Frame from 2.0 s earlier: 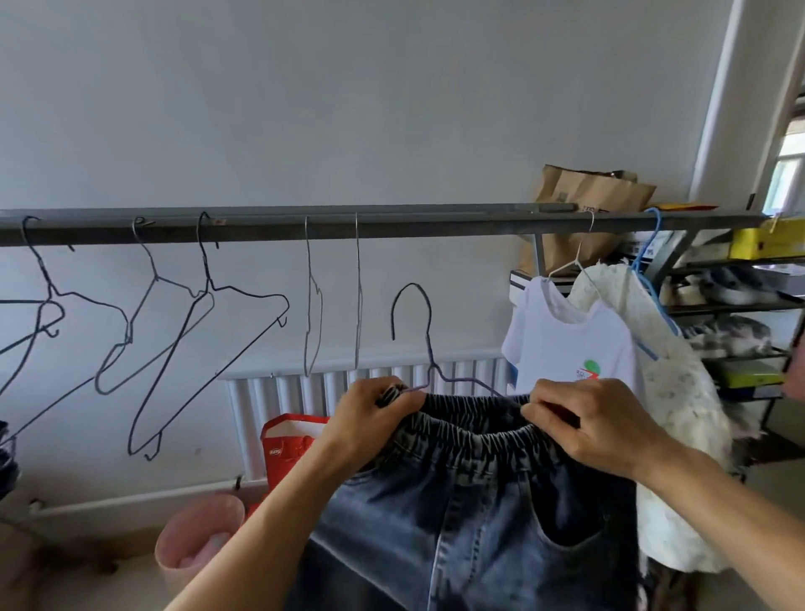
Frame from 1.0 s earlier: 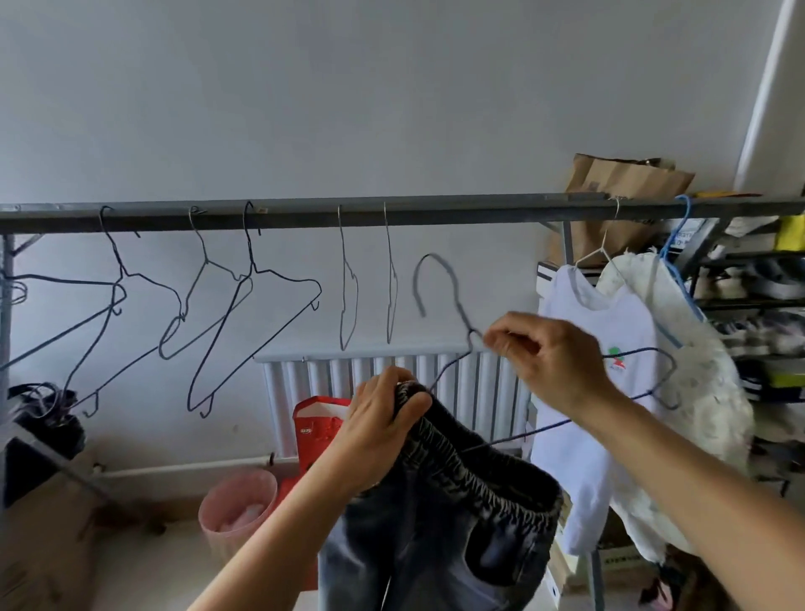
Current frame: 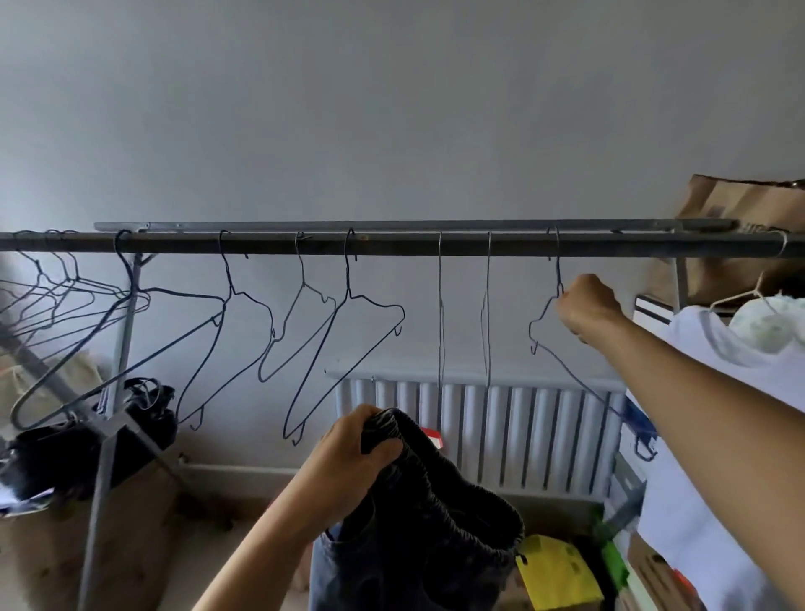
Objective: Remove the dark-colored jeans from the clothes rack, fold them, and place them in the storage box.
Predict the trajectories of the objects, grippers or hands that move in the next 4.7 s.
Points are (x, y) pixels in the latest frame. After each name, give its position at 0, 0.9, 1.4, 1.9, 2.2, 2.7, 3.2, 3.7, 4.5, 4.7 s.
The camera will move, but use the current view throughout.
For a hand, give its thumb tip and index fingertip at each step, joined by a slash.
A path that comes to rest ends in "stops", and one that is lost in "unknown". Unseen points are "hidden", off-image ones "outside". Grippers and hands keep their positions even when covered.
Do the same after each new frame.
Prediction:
dark denim jeans: (413, 529) (293, 559) (296, 591) (241, 610) outside outside outside outside outside outside
dark purple wire hanger: (579, 353) (330, 437) stops
left hand: (397, 439)/(394, 429) (270, 419)/(276, 415) (220, 454)/(207, 455) (265, 456)/(245, 456) (210, 443)/(263, 435) (193, 484)/(200, 486) (158, 456)/(174, 469) outside/(123, 513) outside/(73, 584) outside/(91, 581)
right hand: (570, 298)/(571, 303) (388, 511)/(399, 512) (361, 442)/(380, 428) (287, 434)/(311, 432) (225, 445)/(261, 423) (258, 417)/(267, 399) (227, 585)/(241, 558) (240, 493)/(209, 503) (247, 538)/(239, 499) (219, 587)/(230, 505)

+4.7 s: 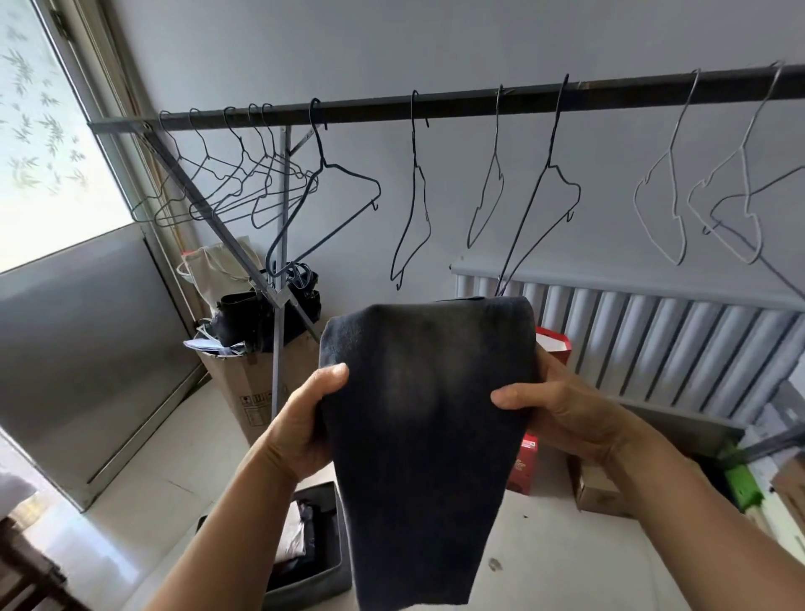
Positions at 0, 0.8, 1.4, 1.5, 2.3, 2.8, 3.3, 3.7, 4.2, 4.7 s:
dark denim jeans: (425, 435) (450, 450) (450, 421) (445, 416) (409, 463) (438, 443) (440, 419) (438, 407) (395, 431) (382, 423)
left hand: (355, 395)/(394, 377) (373, 332)/(376, 302) (379, 339)/(390, 324) (377, 328)/(384, 330) (427, 320)/(421, 329) (432, 290)/(419, 303) (364, 387)/(335, 366) (400, 457)/(398, 420) (358, 413)/(311, 357) (347, 386)/(303, 335)
right hand: (485, 401)/(471, 344) (506, 349)/(502, 317) (521, 330)/(514, 321) (522, 325)/(521, 318) (465, 358)/(469, 351) (410, 401)/(421, 357) (471, 348)/(456, 343) (469, 328)/(448, 331) (437, 365)/(442, 340) (413, 359)/(442, 306)

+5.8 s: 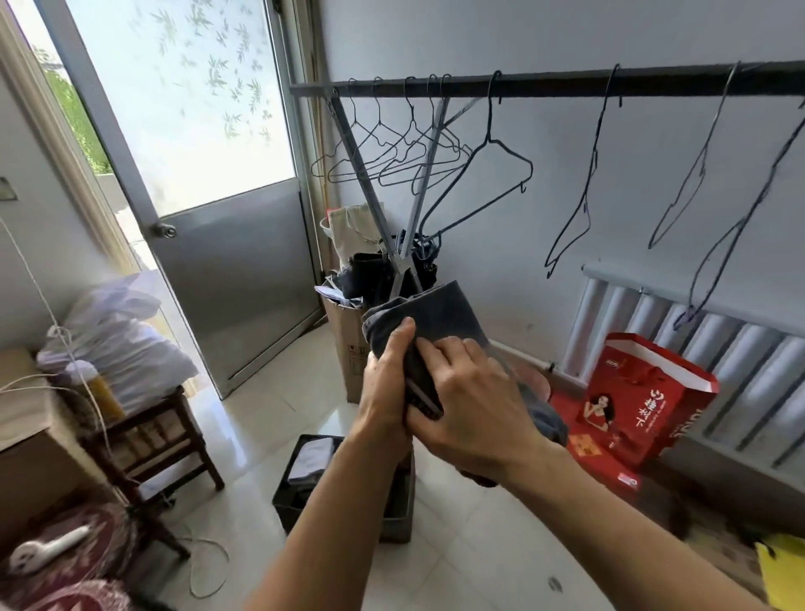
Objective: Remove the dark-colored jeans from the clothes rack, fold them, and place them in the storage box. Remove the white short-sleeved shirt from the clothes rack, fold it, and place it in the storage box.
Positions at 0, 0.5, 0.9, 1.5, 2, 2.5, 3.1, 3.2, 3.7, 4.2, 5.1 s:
dark denim jeans: (447, 353) (377, 377) (320, 354) (336, 342) (353, 388) (357, 449) (359, 465) (357, 464) (345, 439) (335, 415) hidden
left hand: (419, 311)/(425, 339) (305, 324)/(356, 341) (272, 314)/(314, 324) (318, 300)/(322, 327) (336, 376)/(329, 385) (342, 450)/(342, 441) (349, 469)/(342, 461) (349, 466)/(340, 460) (359, 441)/(355, 438) (360, 419)/(364, 418) (682, 441)/(698, 448)
right hand: (399, 399)/(413, 332) (385, 307)/(421, 298) (339, 309)/(328, 332) (342, 319)/(346, 329) (369, 373)/(364, 385) (376, 448)/(370, 453) (373, 462)/(371, 466) (371, 460)/(373, 465) (366, 440)/(364, 441) (372, 413)/(366, 415) (691, 438)/(671, 438)

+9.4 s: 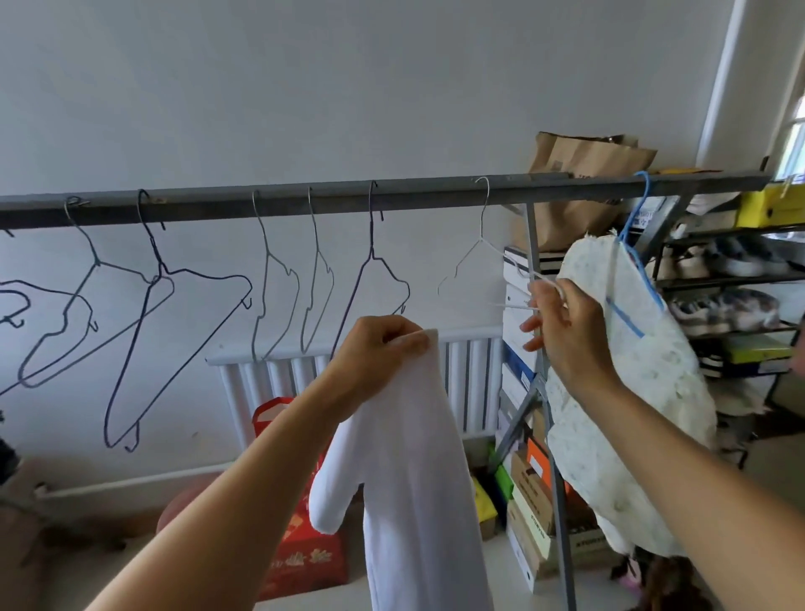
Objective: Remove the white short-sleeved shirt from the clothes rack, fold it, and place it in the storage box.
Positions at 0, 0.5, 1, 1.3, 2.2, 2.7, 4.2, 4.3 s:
white short-sleeved shirt: (409, 479) (364, 553) outside outside outside outside outside outside
left hand: (422, 338)/(427, 349) (400, 399)/(401, 406) (178, 455)/(178, 467) outside outside outside outside outside
right hand: (542, 281)/(531, 285) (392, 450)/(392, 463) (330, 511)/(331, 519) (264, 509)/(255, 501) (78, 475)/(82, 506) outside outside outside/(22, 550)

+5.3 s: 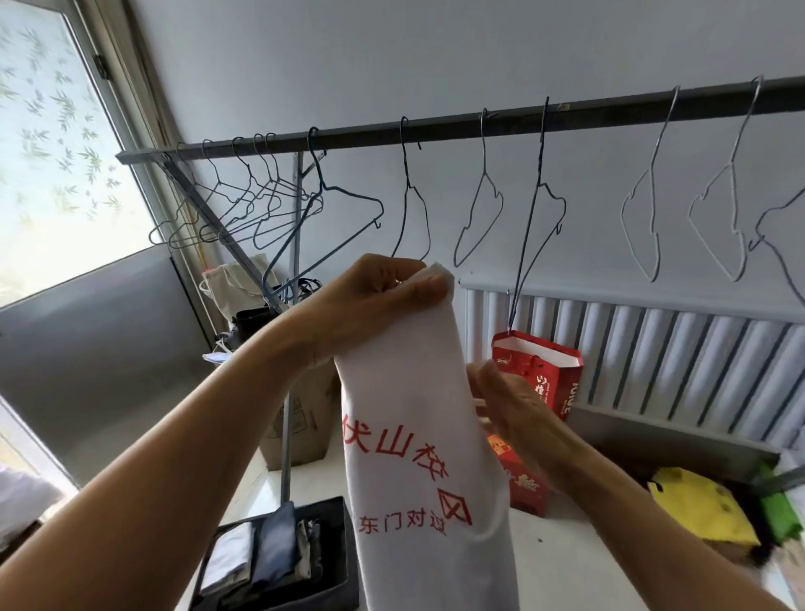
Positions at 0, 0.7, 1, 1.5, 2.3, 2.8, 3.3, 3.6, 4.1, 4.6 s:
white short-sleeved shirt: (421, 447) (433, 467) (440, 474) (433, 483) (435, 465) (419, 469) (422, 450) (427, 452) (368, 430) (235, 479)
left hand: (446, 272)/(434, 303) (337, 338)/(415, 382) (404, 399)/(355, 331) (399, 424)/(394, 370) (393, 431)/(405, 412) (377, 399)/(389, 408) (362, 393)/(334, 348) (381, 454)/(367, 373) (307, 413)/(309, 414) (134, 432)/(183, 438)
right hand: (465, 362)/(430, 389) (452, 367)/(433, 377) (456, 360)/(440, 363) (447, 418)/(442, 384) (447, 332)/(432, 347) (513, 406)/(450, 384) (455, 377)/(447, 375) (457, 361)/(451, 365) (418, 332)/(409, 352) (287, 331)/(301, 364)

